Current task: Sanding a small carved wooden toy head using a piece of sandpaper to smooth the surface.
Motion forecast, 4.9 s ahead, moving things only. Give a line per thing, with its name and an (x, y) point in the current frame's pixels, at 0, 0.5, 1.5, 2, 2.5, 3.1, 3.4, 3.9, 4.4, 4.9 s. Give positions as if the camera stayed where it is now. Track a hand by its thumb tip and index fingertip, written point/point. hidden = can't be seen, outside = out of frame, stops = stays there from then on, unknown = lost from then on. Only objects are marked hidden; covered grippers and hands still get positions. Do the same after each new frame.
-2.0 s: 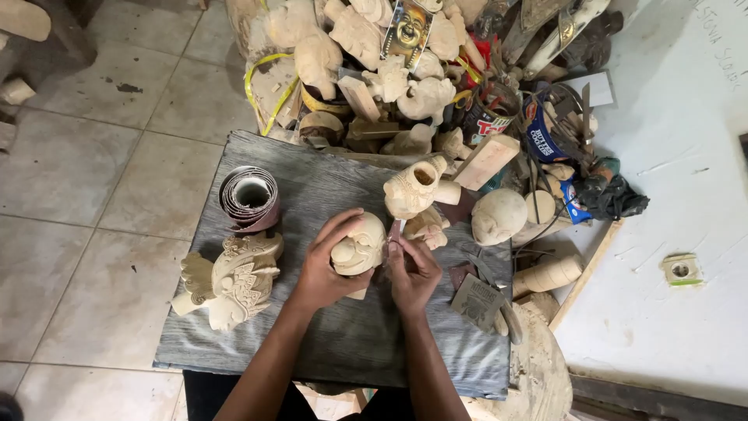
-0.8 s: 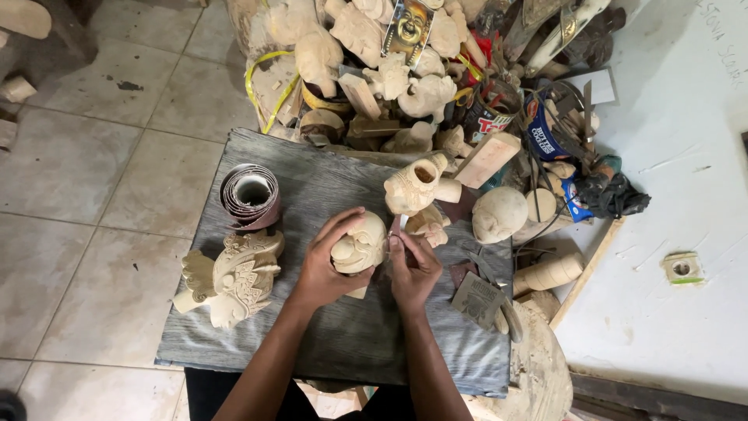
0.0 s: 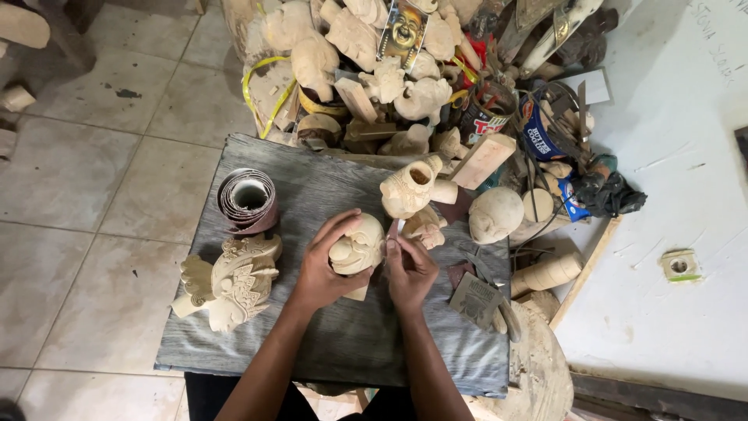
left hand: (374, 267)/(363, 217) (371, 264)/(356, 214) (369, 265)/(353, 217) (375, 263)/(346, 221) (373, 268)/(349, 229) (375, 266)/(345, 229) (375, 267)/(346, 229) (374, 269)/(348, 228) stops
right hand: (390, 242)/(393, 235) (388, 252)/(389, 246) (392, 242)/(391, 235) (389, 249)/(391, 250) (396, 242)/(394, 241) (390, 251)/(391, 254) (392, 242)/(390, 241) (393, 247)/(393, 245) (396, 242)/(395, 238) (394, 240)/(394, 233)

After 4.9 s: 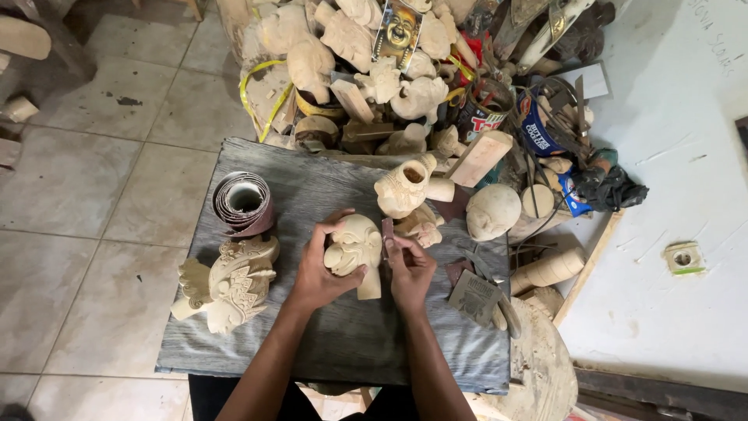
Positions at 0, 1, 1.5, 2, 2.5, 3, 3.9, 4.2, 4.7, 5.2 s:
left hand: (368, 267)/(346, 226) (358, 250)/(346, 217) (356, 250)/(333, 214) (353, 244)/(341, 215) (347, 252)/(336, 212) (368, 264)/(342, 209) stops

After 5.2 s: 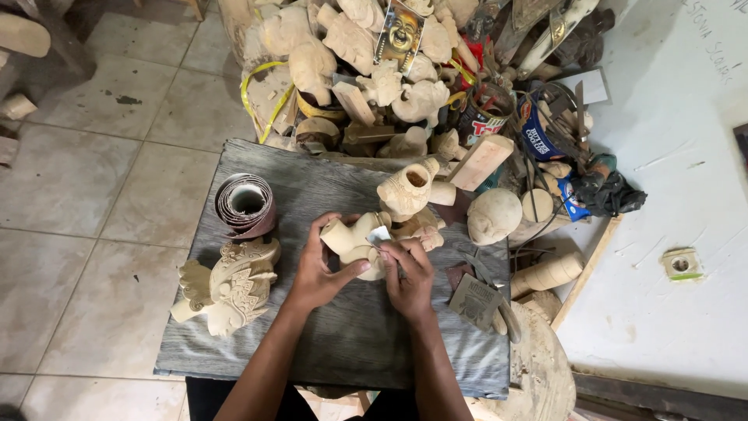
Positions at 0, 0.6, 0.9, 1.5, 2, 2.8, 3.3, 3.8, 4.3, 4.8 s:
small folded piece of sandpaper: (378, 236) (376, 236) (381, 239) (388, 240) (391, 243) (389, 232) (398, 233) (391, 240) (389, 243) (393, 236)
left hand: (370, 265)/(341, 216) (369, 267)/(342, 216) (369, 265)/(342, 215) (370, 267)/(343, 216) (367, 262)/(337, 214) (366, 263)/(337, 213) (360, 262)/(330, 214) (360, 255)/(323, 205) stops
right hand: (386, 249)/(380, 243) (384, 249)/(375, 245) (386, 253)/(380, 248) (389, 253)/(387, 248) (391, 254)/(389, 249) (389, 245)/(386, 240) (397, 245)/(393, 239) (393, 256)/(391, 252) (385, 260)/(385, 257) (392, 253)/(391, 250)

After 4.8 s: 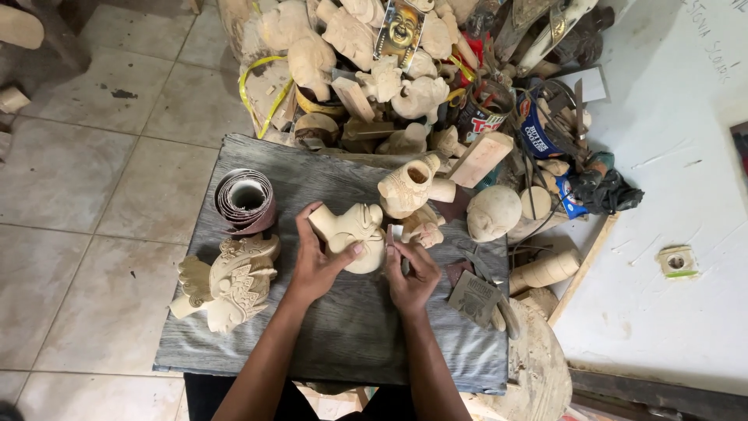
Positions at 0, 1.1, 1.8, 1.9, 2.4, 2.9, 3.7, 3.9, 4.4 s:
small folded piece of sandpaper: (394, 233) (389, 240) (376, 237) (378, 237) (386, 240) (377, 253) (375, 261) (379, 262) (388, 247)
left hand: (363, 251)/(320, 206) (362, 251)/(323, 205) (372, 263)/(334, 205) stops
right hand: (392, 250)/(391, 246) (389, 254)/(386, 249) (391, 242)/(383, 240) (391, 243)/(383, 240) (404, 236)/(392, 237) (396, 243)/(380, 247) (396, 245)/(379, 250) (402, 248)/(385, 251) (410, 240)/(391, 243)

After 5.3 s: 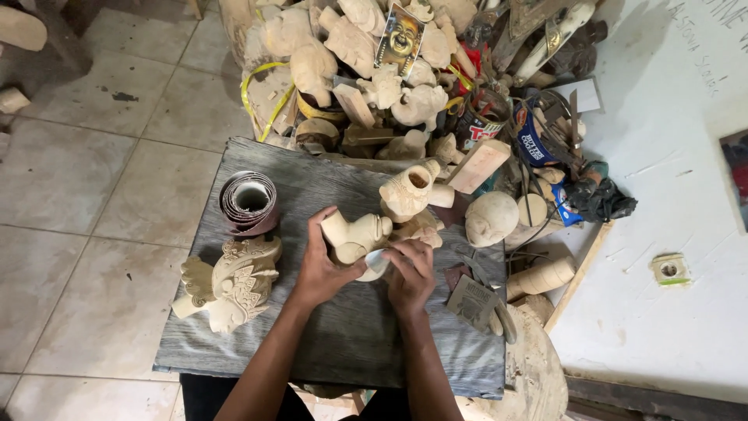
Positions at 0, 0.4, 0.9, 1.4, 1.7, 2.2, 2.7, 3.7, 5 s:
small folded piece of sandpaper: (375, 260) (374, 261) (386, 240) (369, 254) (387, 241) (370, 258) (363, 267) (382, 248) (390, 242)
right hand: (398, 248)/(381, 253) (391, 247)/(376, 251) (405, 235)/(388, 235) (390, 245)/(377, 247) (405, 237)/(391, 238) (389, 246)/(375, 251) (380, 249)/(370, 257) (398, 241)/(385, 244) (411, 240)/(391, 243)

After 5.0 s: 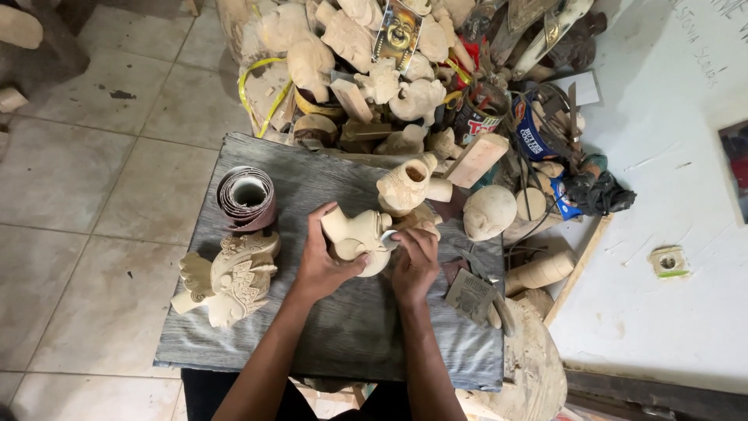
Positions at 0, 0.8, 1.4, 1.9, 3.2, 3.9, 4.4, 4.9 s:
small folded piece of sandpaper: (389, 237) (386, 239) (366, 264) (388, 239) (375, 254) (378, 253) (382, 247) (372, 255)
left hand: (367, 262)/(334, 204) (367, 264)/(335, 206) (370, 267)/(335, 204) (366, 264)/(333, 207) (372, 257)/(324, 198) (370, 257)/(324, 199) (365, 258)/(319, 200) (365, 254)/(317, 192)
right hand: (410, 236)/(391, 239) (406, 236)/(389, 238) (384, 248)/(371, 257) (405, 234)/(392, 239) (391, 243)/(377, 249) (392, 245)/(380, 249) (404, 241)/(386, 243) (392, 249)/(378, 251)

